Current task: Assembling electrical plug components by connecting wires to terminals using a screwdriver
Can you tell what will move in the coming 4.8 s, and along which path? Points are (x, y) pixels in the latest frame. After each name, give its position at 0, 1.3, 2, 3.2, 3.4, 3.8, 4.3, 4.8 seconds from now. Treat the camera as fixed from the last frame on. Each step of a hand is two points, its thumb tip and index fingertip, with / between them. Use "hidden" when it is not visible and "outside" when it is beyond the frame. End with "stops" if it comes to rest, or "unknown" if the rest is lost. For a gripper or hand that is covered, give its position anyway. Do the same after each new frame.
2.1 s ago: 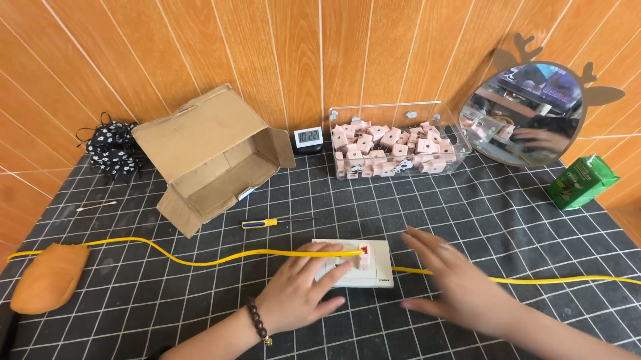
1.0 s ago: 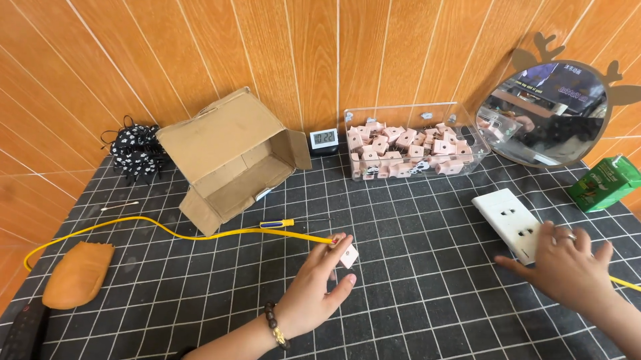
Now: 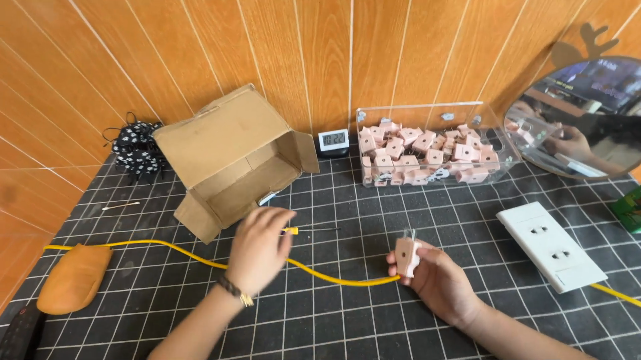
yellow and blue screwdriver: (292, 231) (338, 263) stops
yellow cable with stripped ends: (210, 263) (230, 261) stops
left hand: (291, 234)/(296, 216) (338, 278)/(350, 259) (332, 268)/(341, 248) (330, 266)/(342, 253) (330, 265)/(335, 250) (334, 269)/(339, 254) (333, 269)/(344, 256) (330, 262)/(339, 254)
right hand: (418, 248)/(396, 244) (407, 247)/(388, 242) (400, 255)/(387, 244) (397, 254)/(388, 246) stops

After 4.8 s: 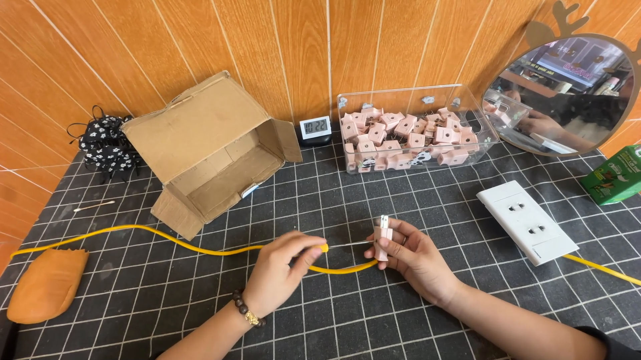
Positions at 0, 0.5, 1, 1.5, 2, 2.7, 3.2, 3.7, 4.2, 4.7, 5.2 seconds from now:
yellow and blue screwdriver: (322, 248) (319, 247) (325, 291) (318, 283) (318, 287) (321, 249) (323, 250) (323, 254) (320, 252) (330, 279) (302, 246)
yellow cable with stripped ends: (210, 253) (210, 246) (210, 246) (212, 245) (211, 247) (217, 246) (218, 247) (217, 249) (212, 251) (214, 251) (190, 241)
pink plug body: (383, 242) (389, 242) (386, 246) (391, 220) (419, 199) stops
pink plug cover half: hidden (368, 232) (357, 229) (358, 230) (398, 200) (398, 206) stops
metal plug pin: hidden hidden hidden (366, 205) (367, 209) (386, 231) (384, 234) (382, 236) (381, 234) (385, 229) (387, 233)
left hand: (317, 252)/(325, 243) (313, 248)/(318, 240) (334, 272)/(331, 263) (329, 265)/(327, 258) (330, 269)/(328, 263) (321, 257)/(321, 241) (319, 256)/(326, 243) (314, 257)/(323, 249) (321, 259)/(327, 245) (332, 281)/(330, 265) (305, 243)/(305, 233)
right hand: (381, 241)/(375, 228) (386, 233)/(372, 227) (383, 235)/(363, 228) (376, 243)/(384, 199) (385, 236)/(378, 212) (390, 235)/(383, 229) (387, 237)/(380, 235) (383, 242)/(378, 237) (384, 238)/(378, 234) (387, 235)/(382, 227) (389, 233)/(388, 233)

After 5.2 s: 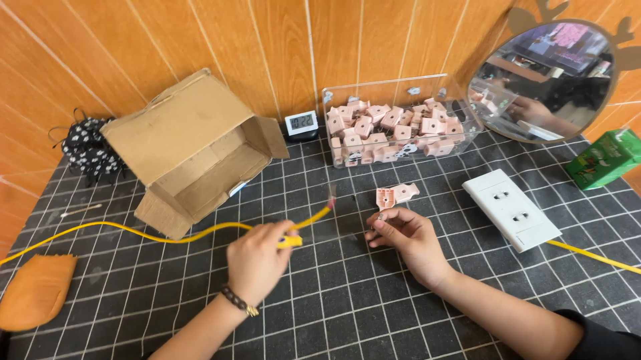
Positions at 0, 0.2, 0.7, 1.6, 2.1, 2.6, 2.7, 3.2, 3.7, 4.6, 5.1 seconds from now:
yellow and blue screwdriver: (291, 242) (288, 227) (344, 274) (334, 266) (327, 270) (333, 271) (333, 272) (337, 275) (307, 239) (325, 247) (328, 248)
yellow cable with stripped ends: (175, 241) (138, 220) stops
pink plug body: (406, 192) (406, 192) (406, 192) (411, 191) (376, 244) (371, 254) (371, 256) (366, 263) (393, 220) (393, 216) (389, 220)
metal plug pin: (375, 226) (366, 232) (358, 261) (349, 256) (354, 253) (358, 259) (357, 260) (354, 262) (382, 214) (385, 210) (380, 215)
left hand: (295, 239)/(294, 229) (297, 233)/(299, 218) (334, 260)/(350, 253) (327, 260)/(340, 254) (339, 256)/(346, 250) (346, 261)/(351, 255) (346, 262)/(351, 256) (344, 262)/(351, 257) (324, 243)/(324, 223) (333, 251)/(329, 241) (337, 249)/(335, 243)
right hand: (376, 226)/(375, 226) (369, 234)/(364, 231) (366, 256)/(353, 248) (410, 199)/(404, 175) (372, 248)/(362, 255) (361, 267)/(362, 274) (359, 269)/(360, 276) (356, 270)/(356, 283) (382, 228)/(375, 223) (384, 220)/(383, 229) (380, 224)/(377, 222)

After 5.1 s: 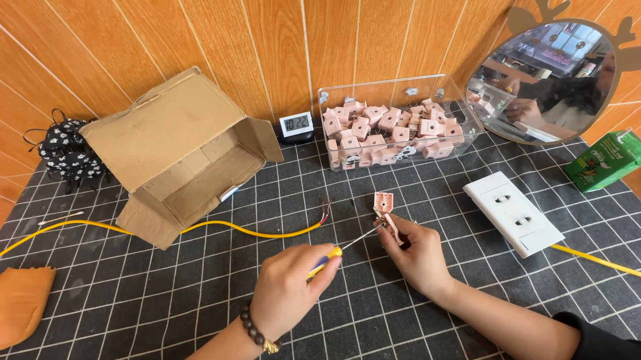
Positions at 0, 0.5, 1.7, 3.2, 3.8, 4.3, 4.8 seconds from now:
yellow and blue screwdriver: (329, 258) (334, 256) (316, 241) (305, 251) stops
pink plug body: (390, 227) (389, 227) (373, 232) (383, 254) (378, 256) (370, 269) (368, 278)
pink plug cover half: (383, 203) (383, 203) (372, 209) (357, 225) stops
metal plug pin: (381, 221) (378, 219) hidden (375, 240) (374, 242) (361, 252) (358, 264)
metal plug pin: hidden hidden hidden hidden (342, 271) (352, 267) (355, 275)
left hand: (338, 260)/(335, 253) (334, 261)/(332, 243) (305, 234)/(313, 225) (339, 260)/(348, 258) (342, 275)/(349, 275) (345, 269)/(349, 262) (349, 277)/(356, 269)
right hand: (381, 231)/(377, 229) (379, 231)/(381, 239) (371, 241)/(367, 223) (381, 249)/(349, 255) (375, 255)/(363, 271) (367, 261)/(359, 279) (360, 280)/(363, 295)

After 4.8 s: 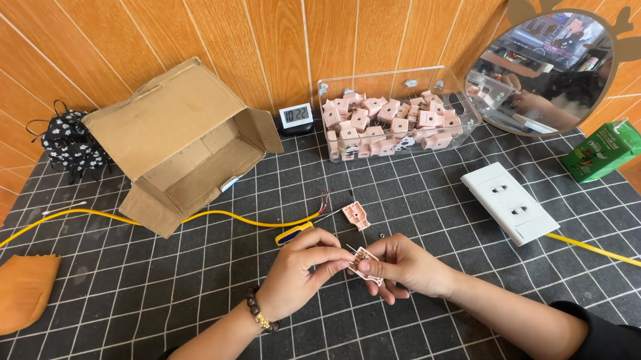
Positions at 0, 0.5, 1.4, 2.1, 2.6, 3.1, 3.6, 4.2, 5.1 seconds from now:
yellow and blue screwdriver: (301, 229) (301, 229) (319, 226) (319, 240) (326, 239) (323, 236) (322, 239) (302, 221) (302, 233)
pink plug body: (366, 265) (373, 240) (387, 216) (386, 217) (383, 221) (386, 217) (383, 220) (379, 217) (378, 233)
pink plug cover half: (356, 214) (356, 214) (356, 214) (356, 214) (356, 214) (356, 214) (356, 214) (356, 214) (336, 251)
metal plug pin: (356, 252) (369, 233) (390, 204) (388, 205) (383, 209) (387, 205) (385, 208) (382, 211) (377, 215)
metal plug pin: (353, 262) (364, 239) (381, 204) (379, 206) (375, 210) (379, 206) (376, 209) (373, 213) (368, 218)
left hand: (347, 264)/(354, 256) (322, 243)/(323, 226) (321, 235)/(323, 217) (325, 241)/(324, 235) (331, 249)/(337, 240) (330, 243)/(328, 230) (327, 242)/(327, 239) (306, 225)/(302, 217) (337, 252)/(337, 242)
right hand: (358, 267)/(361, 282) (368, 241)/(361, 252) (383, 215)/(372, 220) (380, 218)/(372, 225) (376, 224)/(371, 235) (380, 218)/(372, 224) (378, 222)/(370, 222) (373, 223)/(369, 218) (375, 229)/(355, 233)

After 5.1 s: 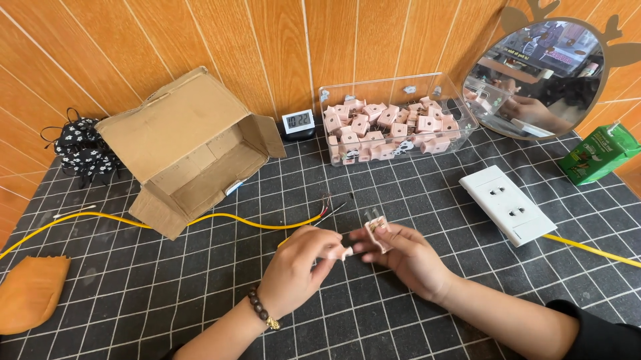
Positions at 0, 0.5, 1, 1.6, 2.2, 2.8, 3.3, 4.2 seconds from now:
yellow and blue screwdriver: (312, 224) (312, 224) (312, 224) (312, 224) (312, 224) (312, 224) (311, 230) (296, 237)
pink plug body: (380, 234) (375, 243) (372, 245) (368, 246) (359, 253) (376, 219) (360, 226) (394, 222)
pink plug cover half: (339, 252) (351, 267) (357, 259) (346, 261) (353, 253) hidden hidden hidden
metal plug pin: (378, 217) (371, 225) (373, 226) (370, 230) hidden hidden hidden hidden
metal plug pin: (370, 220) (364, 228) (365, 228) (361, 232) hidden hidden hidden hidden
left hand: (339, 252)/(339, 243) (332, 256)/(358, 241) (334, 262)/(340, 262) (352, 271)/(343, 257) (360, 271)/(354, 256) (345, 256)/(342, 226) (330, 244)/(334, 229) (349, 275)/(366, 254)
right hand: (376, 231)/(357, 235) (373, 240)/(359, 241) (371, 241)/(354, 242) (365, 245)/(349, 242) (371, 243)/(345, 245) (374, 228)/(363, 220) (360, 235)/(348, 207) (393, 221)/(381, 220)

